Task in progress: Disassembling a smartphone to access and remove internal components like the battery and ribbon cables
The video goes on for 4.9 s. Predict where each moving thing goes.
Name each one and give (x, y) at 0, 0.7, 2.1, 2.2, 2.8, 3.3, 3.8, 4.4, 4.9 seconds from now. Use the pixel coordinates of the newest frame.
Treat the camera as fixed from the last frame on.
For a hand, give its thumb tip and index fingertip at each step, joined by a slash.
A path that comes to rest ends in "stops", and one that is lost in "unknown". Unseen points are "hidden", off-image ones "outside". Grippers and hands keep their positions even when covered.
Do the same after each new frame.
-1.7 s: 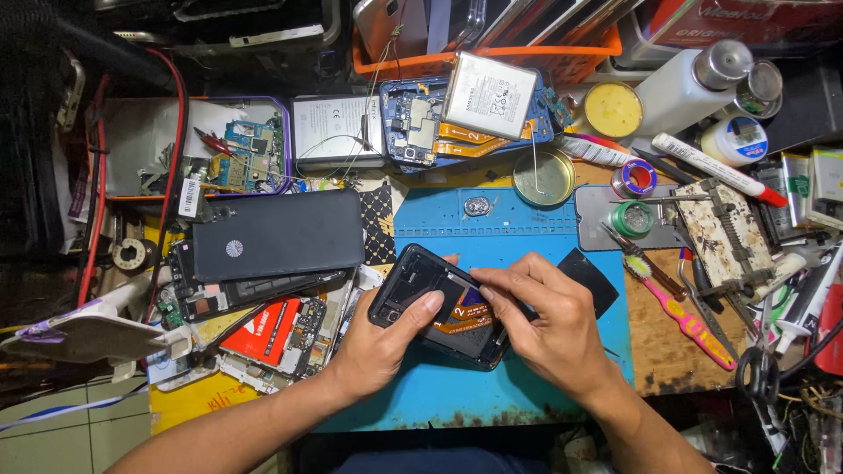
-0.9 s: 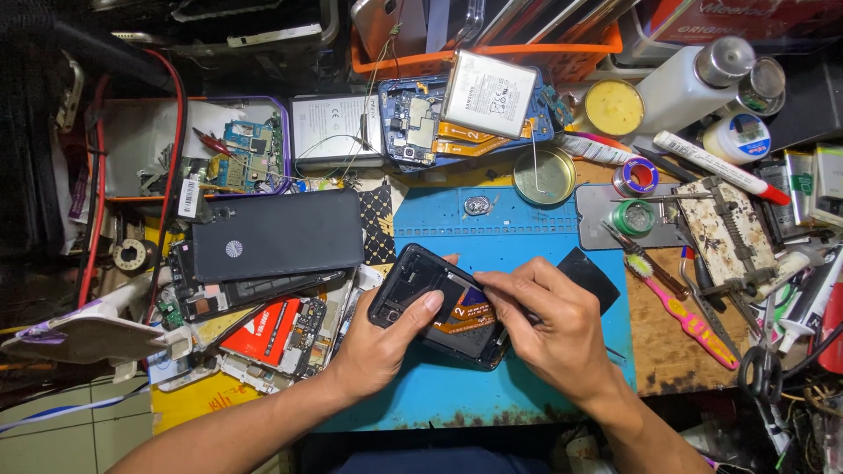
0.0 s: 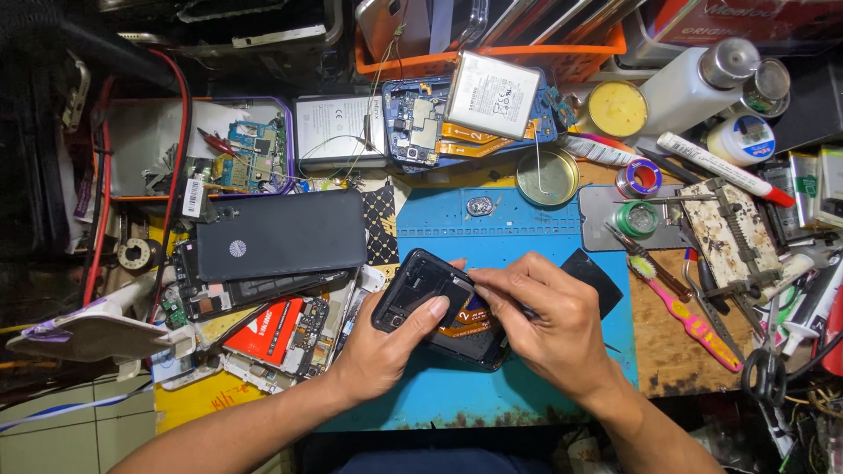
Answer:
left hand: (443, 303)/(459, 266) (445, 306)/(461, 267) (447, 307)/(463, 267) (446, 307)/(465, 267) (448, 308)/(466, 271) (445, 312)/(412, 338) (448, 309)/(425, 336) (447, 309)/(421, 338) (449, 311)/(457, 256)

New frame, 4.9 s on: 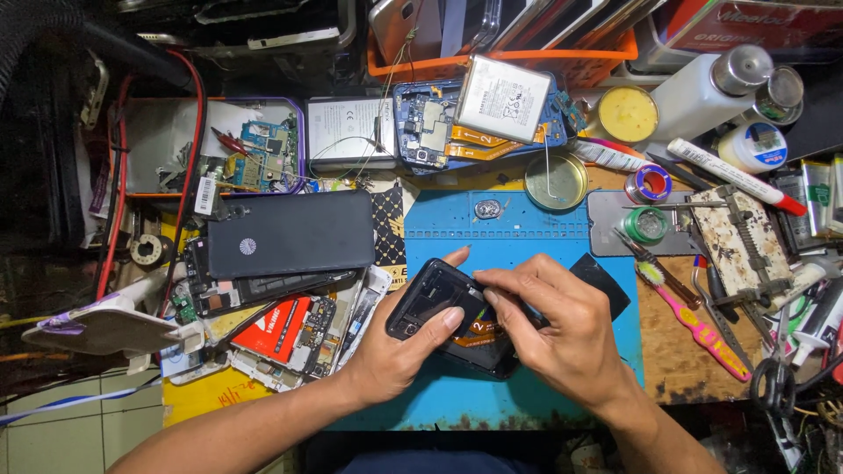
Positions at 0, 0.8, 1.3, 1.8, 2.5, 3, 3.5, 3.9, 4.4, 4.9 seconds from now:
left hand: (457, 312)/(466, 258) (451, 308)/(472, 270) (453, 307)/(471, 263) (450, 308)/(472, 275) stops
right hand: (491, 292)/(479, 274) (478, 292)/(473, 282) (499, 299)/(477, 280) (476, 289)/(464, 273) (472, 288)/(460, 272) (479, 292)/(467, 274) (471, 288)/(462, 279) (477, 295)/(467, 273) (474, 289)/(461, 275) (475, 289)/(466, 283)

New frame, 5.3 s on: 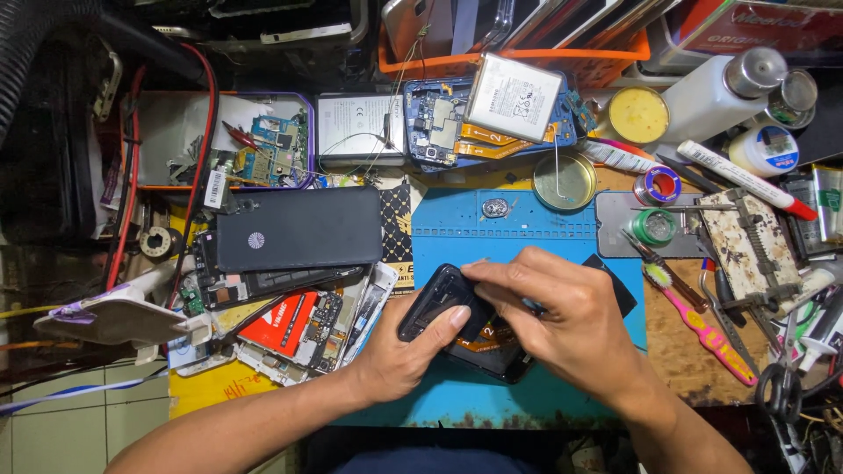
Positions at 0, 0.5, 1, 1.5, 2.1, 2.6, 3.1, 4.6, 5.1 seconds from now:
thin dark-handled metal tool: (528, 304) (527, 308) (534, 307) (537, 308) (534, 304) (535, 304) (544, 310) (531, 301) (542, 311)
left hand: (462, 313)/(443, 333) (466, 309)/(482, 269) (462, 312)/(444, 334) (460, 311)/(476, 263) stops
right hand: (481, 290)/(465, 270) (486, 287)/(474, 273) (494, 293)/(477, 270) (492, 297)/(478, 279) (477, 291)/(474, 283) (490, 291)/(478, 277) (500, 299)/(485, 282) (483, 289)/(472, 275) (496, 297)/(485, 283)

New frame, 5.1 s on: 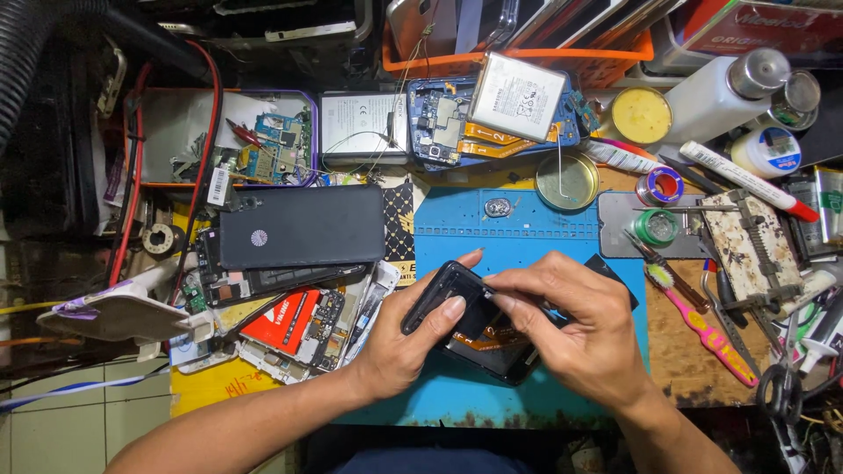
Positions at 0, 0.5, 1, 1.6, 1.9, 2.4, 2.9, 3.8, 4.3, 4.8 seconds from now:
thin dark-handled metal tool: (545, 309) (570, 304) (556, 305) (544, 291) (550, 298) (555, 316) (547, 313) (544, 321) (557, 323) (558, 331)
right hand: (499, 296)/(488, 281) (531, 281)/(520, 270) (514, 288)/(508, 278) (504, 288)/(489, 279) (520, 290)/(497, 251) (513, 301)/(503, 285) (505, 297)/(493, 281) (507, 303)/(492, 278) (525, 305)/(511, 286) (518, 307)/(514, 297)

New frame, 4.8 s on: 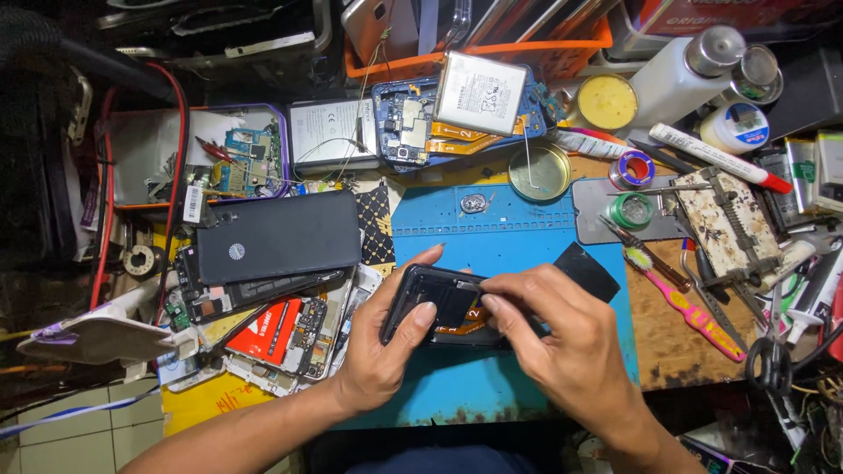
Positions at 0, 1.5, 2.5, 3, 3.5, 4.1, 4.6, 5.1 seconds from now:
thin dark-handled metal tool: (531, 320) (522, 323) (573, 301) (560, 298) (548, 301) (563, 322) (519, 324) (515, 316)
left hand: (431, 309)/(440, 253) (433, 321)/(442, 261) (423, 292)/(432, 243) (426, 302)/(433, 250) (428, 297)/(434, 247) (428, 297)/(434, 245) (433, 310)/(437, 256) (429, 310)/(436, 256)
right hand: (490, 300)/(486, 289) (486, 313)/(489, 315) (493, 306)/(487, 270) (480, 314)/(466, 271) (463, 329)/(455, 268) (533, 310)/(516, 254) (482, 305)/(475, 280) (497, 312)/(491, 287)

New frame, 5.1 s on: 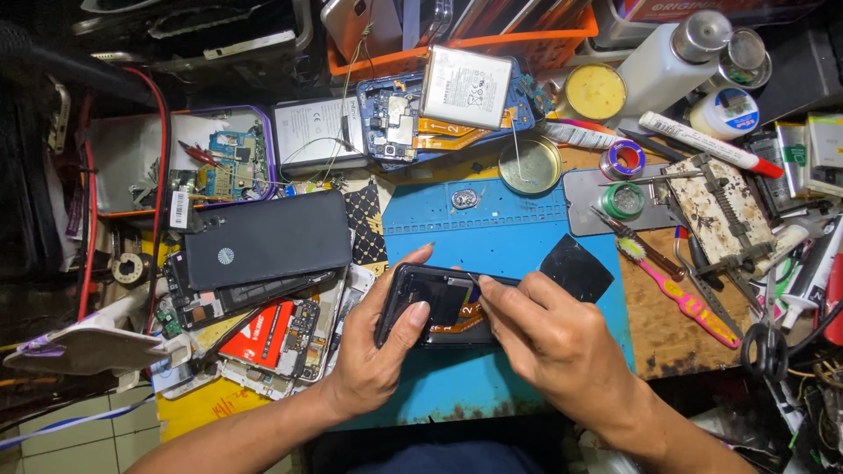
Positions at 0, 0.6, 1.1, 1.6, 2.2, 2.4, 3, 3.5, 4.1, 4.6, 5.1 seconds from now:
thin dark-handled metal tool: (507, 309) (500, 315) (533, 312) (524, 315) (523, 318) (525, 318) (541, 312) (537, 314) (534, 317) (537, 320) (573, 321)
right hand: (489, 307)/(482, 282) (471, 301)/(463, 274) (509, 305)/(501, 282) (497, 304)/(489, 281) (490, 301)/(481, 277) (492, 303)/(486, 281) (498, 305)/(495, 267) (488, 315)/(472, 268) (483, 322)/(472, 270) (493, 325)/(483, 271) (530, 315)/(539, 285)

